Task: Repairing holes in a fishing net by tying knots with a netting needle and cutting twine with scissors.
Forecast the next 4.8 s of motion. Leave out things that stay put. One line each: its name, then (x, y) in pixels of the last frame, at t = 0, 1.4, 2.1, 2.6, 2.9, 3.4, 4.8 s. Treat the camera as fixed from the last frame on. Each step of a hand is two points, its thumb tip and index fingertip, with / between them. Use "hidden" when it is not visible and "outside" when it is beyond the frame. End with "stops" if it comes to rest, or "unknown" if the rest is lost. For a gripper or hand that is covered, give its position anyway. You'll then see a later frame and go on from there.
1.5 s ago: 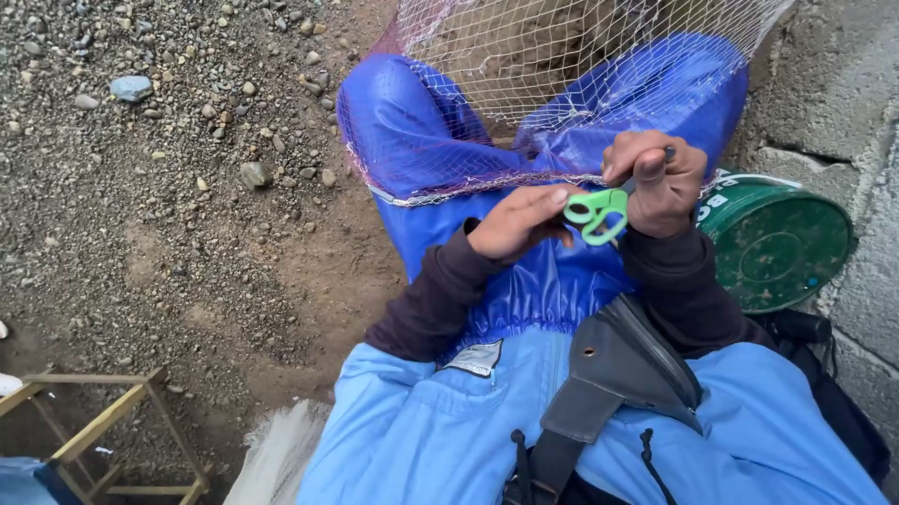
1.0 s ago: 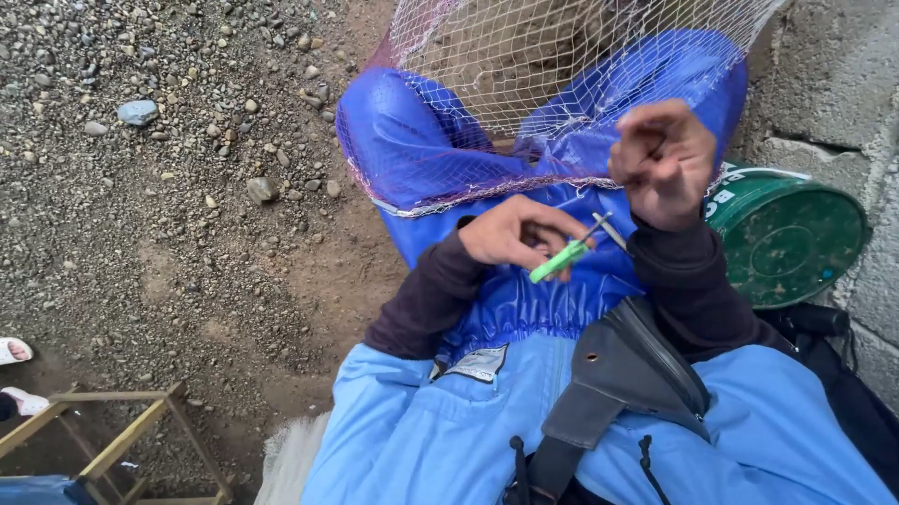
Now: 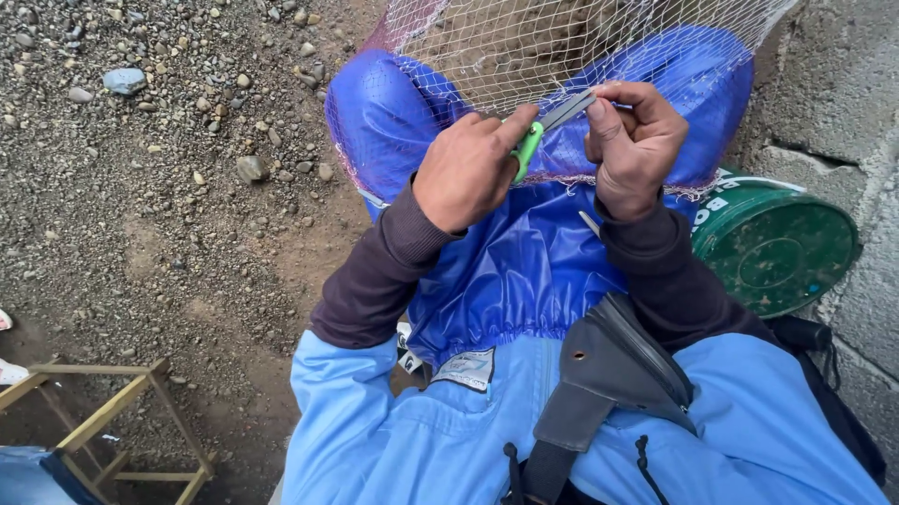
green-handled scissors: (541, 130) (540, 120) (559, 139) (567, 131) (563, 129) (558, 117) (521, 123)
left hand: (511, 157)/(532, 103) (520, 141)/(525, 92) (566, 182)/(577, 116) (575, 172)/(587, 120) (569, 167)/(581, 113) (546, 160)/(561, 99) (496, 167)/(520, 91)
right hand: (593, 106)/(599, 97) (590, 98)/(594, 84) (584, 47)/(576, 42) (598, 52)/(600, 55) (600, 53)/(602, 56) (600, 58)/(602, 61) (577, 67)/(577, 32)

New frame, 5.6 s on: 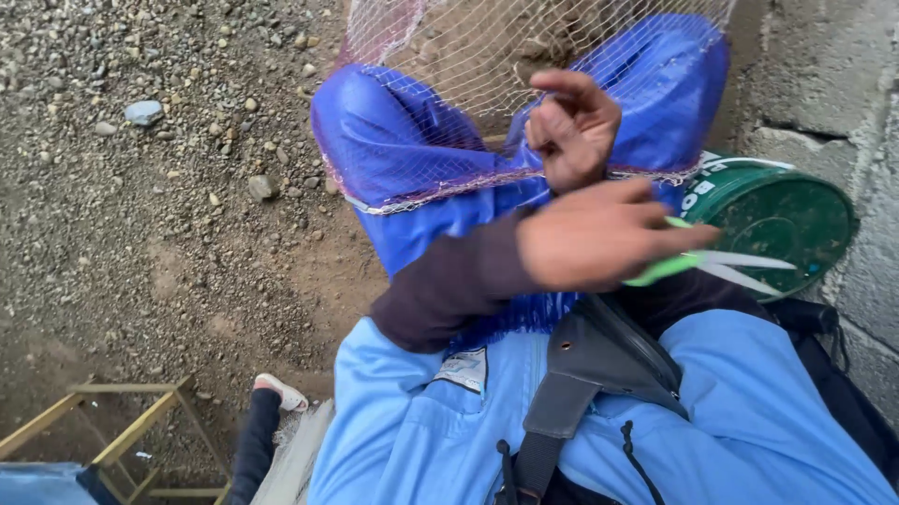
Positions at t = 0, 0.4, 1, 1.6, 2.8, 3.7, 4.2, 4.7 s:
green-handled scissors: (691, 258) (721, 237) (754, 242) (718, 253) stops
thin netting needle: (566, 227) (566, 227) (566, 227) hidden (569, 213) (393, 70) (393, 63) (481, 93)
white and purple fishing net: (506, 77) (519, 75) (527, 75) (527, 72) (503, 75) (495, 63) (496, 53) (496, 38)
left hand: (658, 252)/(713, 226) (789, 284)/(782, 285) (800, 299)/(795, 290) (615, 243)/(629, 232) (598, 233)/(609, 222) (433, 49)/(435, 51) (473, 72)/(459, 60) (556, 115)/(566, 111)
right hand: (546, 112)/(543, 78) (539, 144)/(520, 124) (609, 113)/(571, 106) (670, 71)/(659, 55) (744, 39)/(745, 29) (563, 101)/(544, 87) (529, 67)/(506, 33) (537, 58)/(516, 32)

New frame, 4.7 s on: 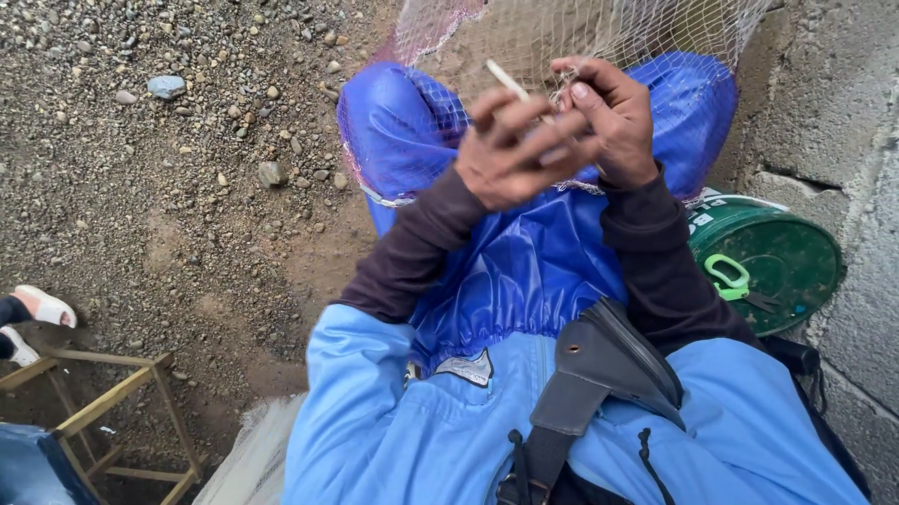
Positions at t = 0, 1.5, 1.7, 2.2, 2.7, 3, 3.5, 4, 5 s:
thin netting needle: (541, 112) hidden (476, 162) (429, 103) (462, 120) (471, 124) (494, 138) (508, 158) hidden
white and purple fishing net: (538, 67) (541, 78) (535, 80) (533, 82) (529, 74) (527, 73) (524, 75) (526, 73) (660, 68)
left hand: (588, 144)/(602, 141) (519, 131)/(535, 113) (533, 154)/(545, 144) (501, 89)/(515, 69) (516, 106)/(516, 78) (510, 100)/(497, 77) (529, 113)/(527, 102) (532, 139)/(535, 116) (578, 92)/(621, 70)
right hand: (574, 90)/(558, 64) (536, 105)/(548, 62) (518, 86)/(534, 72) (536, 94)/(527, 89) (525, 100)/(526, 86) (533, 92)/(528, 84) (534, 101)/(532, 85) (533, 107)/(531, 100) (549, 114)/(545, 117)

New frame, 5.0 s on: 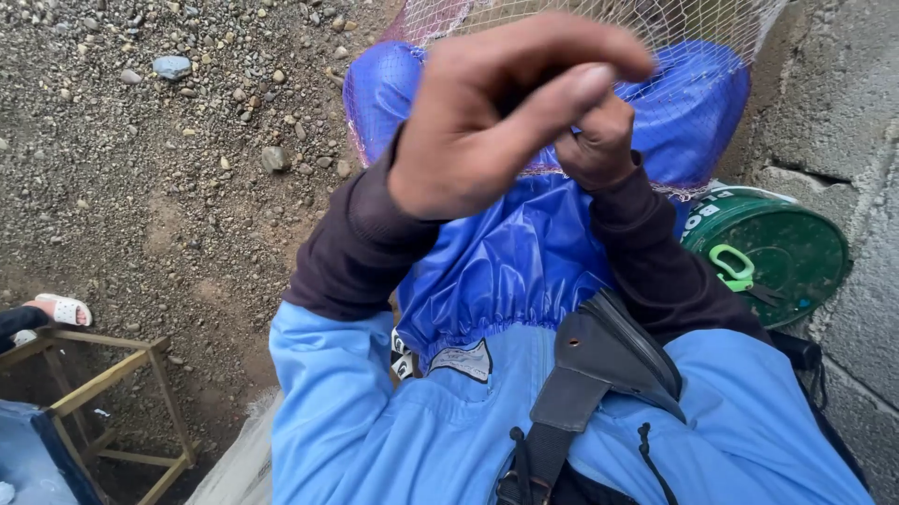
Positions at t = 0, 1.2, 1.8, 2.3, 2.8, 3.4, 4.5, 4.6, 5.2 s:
thin netting needle: hidden (510, 99) (545, 155) (575, 201) (398, 89) (474, 107) hidden hidden (524, 267)
white and purple fishing net: (674, 63) (549, 67) (541, 62) (532, 76) (529, 81) (536, 75) (539, 76) (538, 75) (530, 72)
left hand: (596, 81)/(641, 59) (521, 93)/(507, 83) (569, 104)/(594, 73) (590, 218)/(625, 203) (429, 80)/(424, 76) (506, 115)/(506, 103) (414, 107)/(450, 75) (455, 138)/(442, 91) (564, 282)/(579, 256)
right hand: (559, 109)/(555, 112) (553, 110)/(556, 97) (567, 123)/(549, 111) (552, 106)/(553, 96) (547, 110)/(547, 103) (542, 111)/(545, 103) (535, 102)/(535, 99) stops

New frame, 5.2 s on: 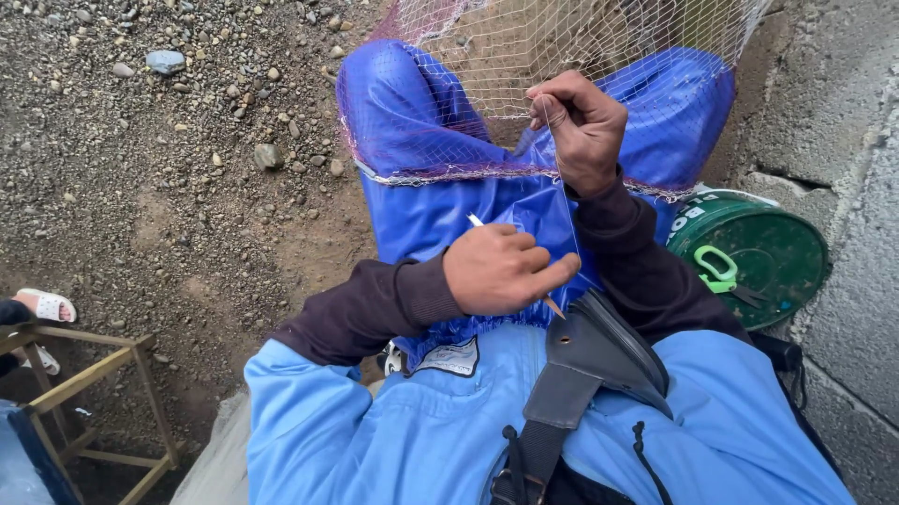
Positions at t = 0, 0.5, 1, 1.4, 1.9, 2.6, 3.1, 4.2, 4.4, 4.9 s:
thin netting needle: (518, 267) (535, 274) (469, 203) (386, 115) (471, 78) (498, 105) (597, 300) (441, 87) (466, 99) hidden
left hand: (557, 282)/(573, 256) (577, 303)/(571, 273) (372, 105)/(379, 81) (457, 126)/(462, 70) (519, 82)/(520, 74) (551, 132)/(571, 121) (601, 312)/(627, 310) (498, 87)/(498, 79) (511, 111)/(511, 101) (430, 125)/(465, 148)
right hand: (534, 101)/(532, 96) (534, 104)/(537, 106) (546, 104)/(544, 94) (553, 105)/(557, 94) (554, 106)/(554, 98) (542, 120)/(540, 120) (549, 120)/(543, 113) (540, 113)/(537, 108) (538, 114)/(537, 109) (534, 118)/(534, 113)

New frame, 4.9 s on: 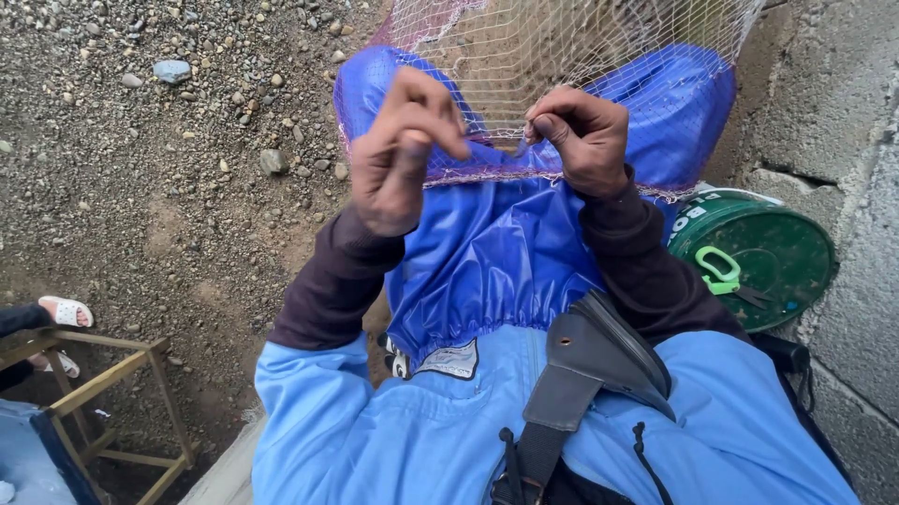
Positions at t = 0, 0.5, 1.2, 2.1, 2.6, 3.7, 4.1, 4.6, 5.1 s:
thin netting needle: hidden hidden (606, 275) (719, 239) (720, 296) (545, 278) (542, 237) (554, 251) (588, 239)
white and purple fishing net: (530, 77) (531, 79) (523, 80) (518, 83) (517, 84) (521, 83) (530, 79) (538, 78) (560, 84)
left hand: (425, 133)/(462, 155) (455, 219)/(450, 170) (632, 280)/(667, 239) (744, 244)/(796, 195) (754, 305)/(777, 278) (585, 299)/(576, 290) (580, 251)/(591, 224) (593, 273)/(600, 264) (610, 271)/(594, 265)
right hand: (533, 122)/(533, 117) (540, 108)/(543, 106) (536, 110)/(543, 107) (521, 117)/(532, 114) (526, 112)/(538, 114) (598, 139)/(576, 87) (565, 106)/(574, 100) (563, 96)/(571, 93) (585, 91)/(589, 82)

